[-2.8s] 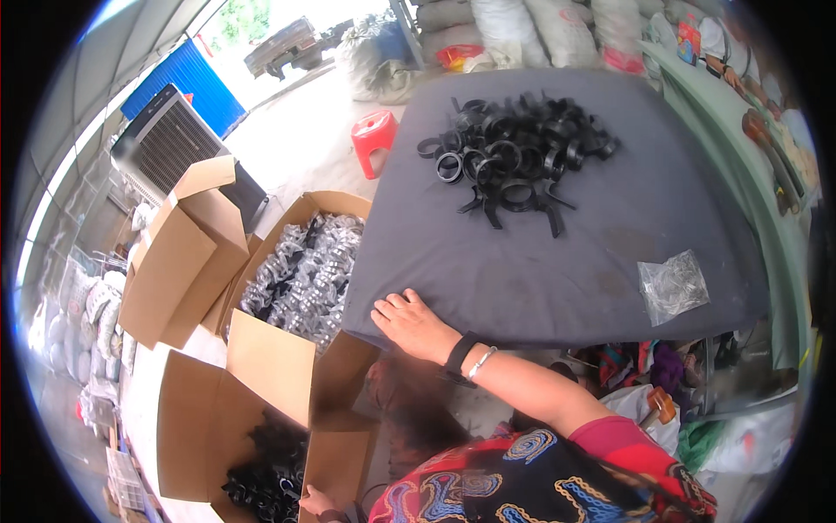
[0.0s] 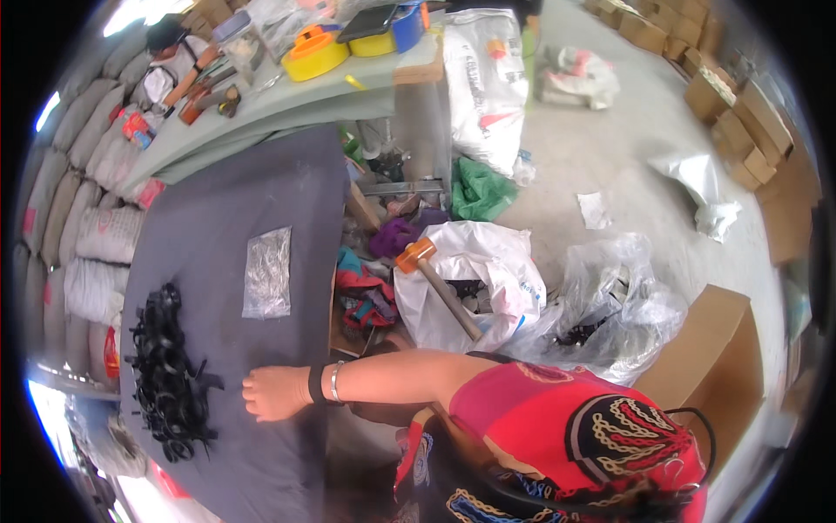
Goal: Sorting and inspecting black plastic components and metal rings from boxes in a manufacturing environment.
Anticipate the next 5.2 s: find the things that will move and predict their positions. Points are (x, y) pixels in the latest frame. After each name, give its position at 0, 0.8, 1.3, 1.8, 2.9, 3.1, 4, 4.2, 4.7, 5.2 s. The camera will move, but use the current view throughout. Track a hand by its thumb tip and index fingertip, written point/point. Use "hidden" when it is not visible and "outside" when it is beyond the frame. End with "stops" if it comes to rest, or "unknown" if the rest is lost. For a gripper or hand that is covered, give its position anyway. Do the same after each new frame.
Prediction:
orange-headed mallet with wooden handle: (439, 284) (439, 284) (439, 284) (439, 284) (254, 188) (244, 201) (262, 212) stops
small clear bag of metal pins: (268, 273) (268, 273) (268, 273) (268, 273) (268, 273) (268, 273) (244, 258) (248, 225) (382, 293) hidden
left hand: (333, 509)/(333, 506) (331, 473)/(338, 455) (343, 484)/(338, 478) (334, 483)/(335, 476) (313, 396)/(265, 374) (309, 394)/(265, 373) unknown
right hand: (263, 423)/(264, 406) (276, 406)/(276, 394) (369, 356)/(368, 342) (521, 301)/(529, 280) (303, 203)/(300, 187) (279, 204)/(272, 191) (252, 239)/(256, 233) (240, 179)/(249, 177) (368, 265)/(373, 271) (361, 297)/(359, 296)

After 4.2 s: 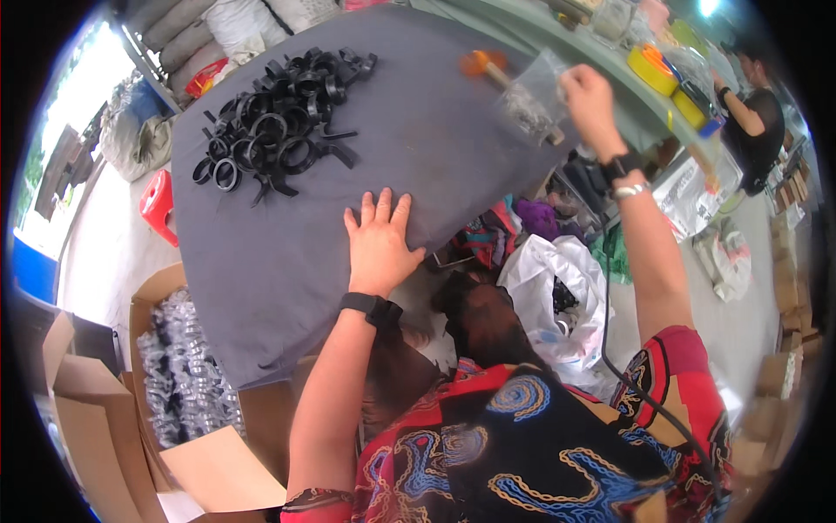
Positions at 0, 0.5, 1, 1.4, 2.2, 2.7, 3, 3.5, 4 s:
small clear bag of metal pins: (536, 102) (553, 243) hidden hidden hidden hidden hidden hidden hidden
large clear plastic bag of metal rings: (644, 398) (644, 398) (644, 398) (644, 398) (644, 398) (644, 398) (639, 414) (618, 408) (627, 412)
left hand: (414, 249)/(405, 196) (413, 245)/(407, 193) (416, 248)/(412, 194) (422, 247)/(410, 195) (395, 246)/(398, 191) (383, 237)/(390, 187) stops
right hand: (562, 74)/(563, 80) (558, 217)/(557, 224) (486, 229)/(484, 227) (453, 248)/(455, 244) (582, 296)/(580, 299) (595, 414)/(602, 422) (612, 405)/(613, 418) (603, 366)/(593, 379) (660, 401)/(673, 399)

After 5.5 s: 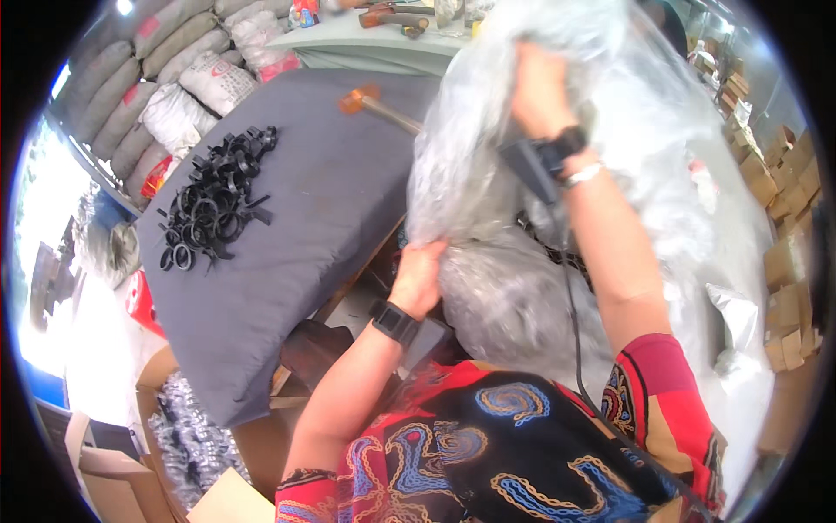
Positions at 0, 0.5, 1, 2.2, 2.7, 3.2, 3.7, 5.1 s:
large clear plastic bag of metal rings: (549, 222) (507, 188) (519, 176) (503, 187) (495, 215) (498, 221) (485, 225) (476, 220)
left hand: (453, 238)/(456, 224) (387, 264)/(388, 260) (400, 195)/(407, 193) (413, 288)/(407, 268) (409, 287)/(400, 270) (387, 270)/(384, 276) (404, 269)/(399, 270) (405, 271)/(399, 265)
right hand: (518, 55)/(517, 53) (481, 181)/(489, 170) (485, 281)/(486, 271) (493, 208)/(482, 172) (523, 196)/(535, 203) (498, 198)/(495, 189) (474, 204)/(480, 208) (478, 274)/(483, 269)

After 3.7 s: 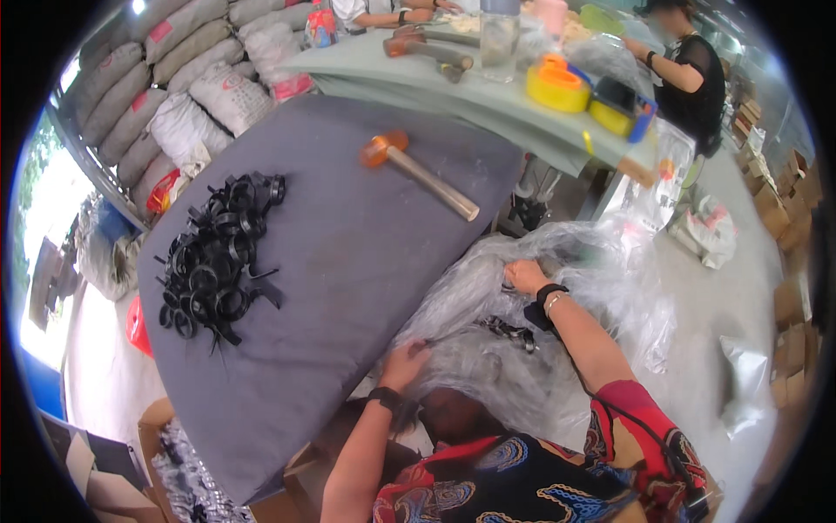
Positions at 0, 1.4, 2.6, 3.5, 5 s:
large clear plastic bag of metal rings: (522, 320) (518, 326) (496, 389) stops
shiny metal ring: hidden hidden hidden (356, 300) (322, 415)
left hand: (429, 350)/(422, 346) (431, 356)/(424, 345) (281, 401)/(278, 393) (276, 393)/(273, 388) (255, 406)/(264, 417)
right hand: (504, 275)/(510, 277) (506, 358)/(510, 350) (497, 362)/(499, 356) (372, 288)/(361, 270) (355, 413)/(297, 401)

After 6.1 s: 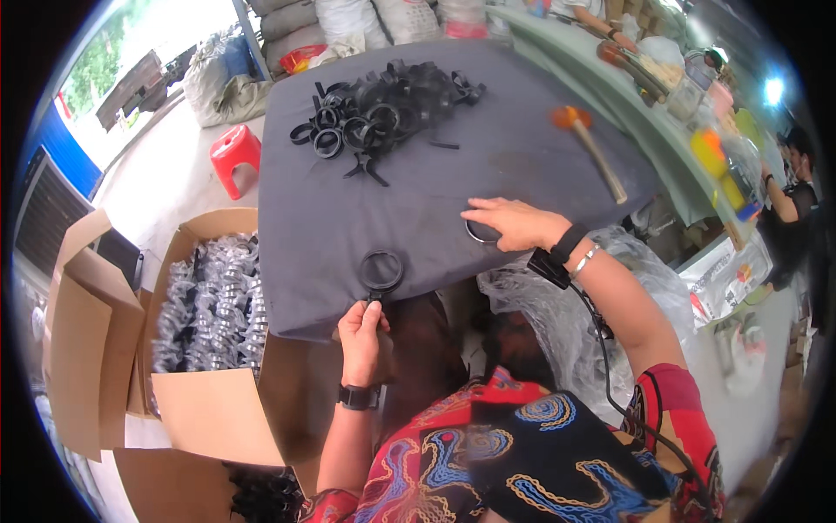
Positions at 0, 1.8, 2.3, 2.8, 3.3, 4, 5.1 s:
black plastic ring with handle: (380, 273) hidden hidden (467, 167) (515, 152) stops
shiny metal ring: (481, 229) hidden hidden (485, 164) (526, 155) stops
black plastic ring with handle: hidden hidden hidden (361, 169) (354, 171) (384, 239) (369, 278)
left hand: (377, 302)/(381, 321) (384, 312)/(392, 323) (381, 311)/(390, 320) (365, 176)/(359, 188) (351, 180)/(348, 184) (355, 248)/(344, 264) (363, 308)/(368, 323)
right hand: (501, 240)/(470, 208) (350, 297)/(341, 263) (350, 298)/(340, 263) (480, 182)/(478, 149) (550, 175)/(557, 171) (575, 300)/(577, 299) (493, 230)/(495, 217)

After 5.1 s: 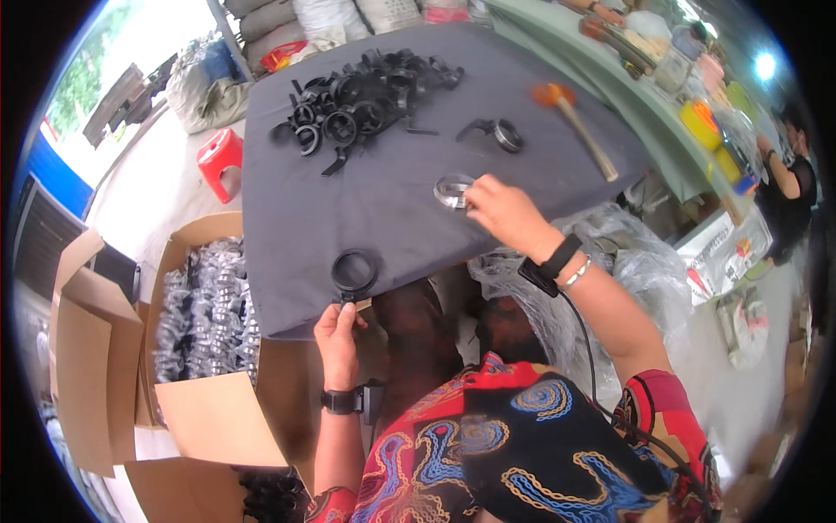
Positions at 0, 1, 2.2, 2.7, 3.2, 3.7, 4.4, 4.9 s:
black plastic ring with handle: (353, 273) (359, 232) (342, 279) stops
shiny metal ring: (453, 188) (398, 249) (411, 230) (410, 232) (454, 204) (458, 212) (399, 229) (348, 270)
shiny metal ring: (453, 195) (393, 252) (379, 250) (379, 250) (379, 250) (379, 250) (379, 250) hidden
left hand: (348, 304)/(355, 319) (371, 256)/(365, 261) (341, 313)/(350, 323) stops
right hand: (476, 215)/(477, 202) (414, 272)/(382, 224) (428, 263)/(395, 193) (419, 270)/(402, 184) (442, 220)/(467, 204) (481, 211)/(441, 209) (420, 250)/(374, 220) (375, 277)/(332, 257)

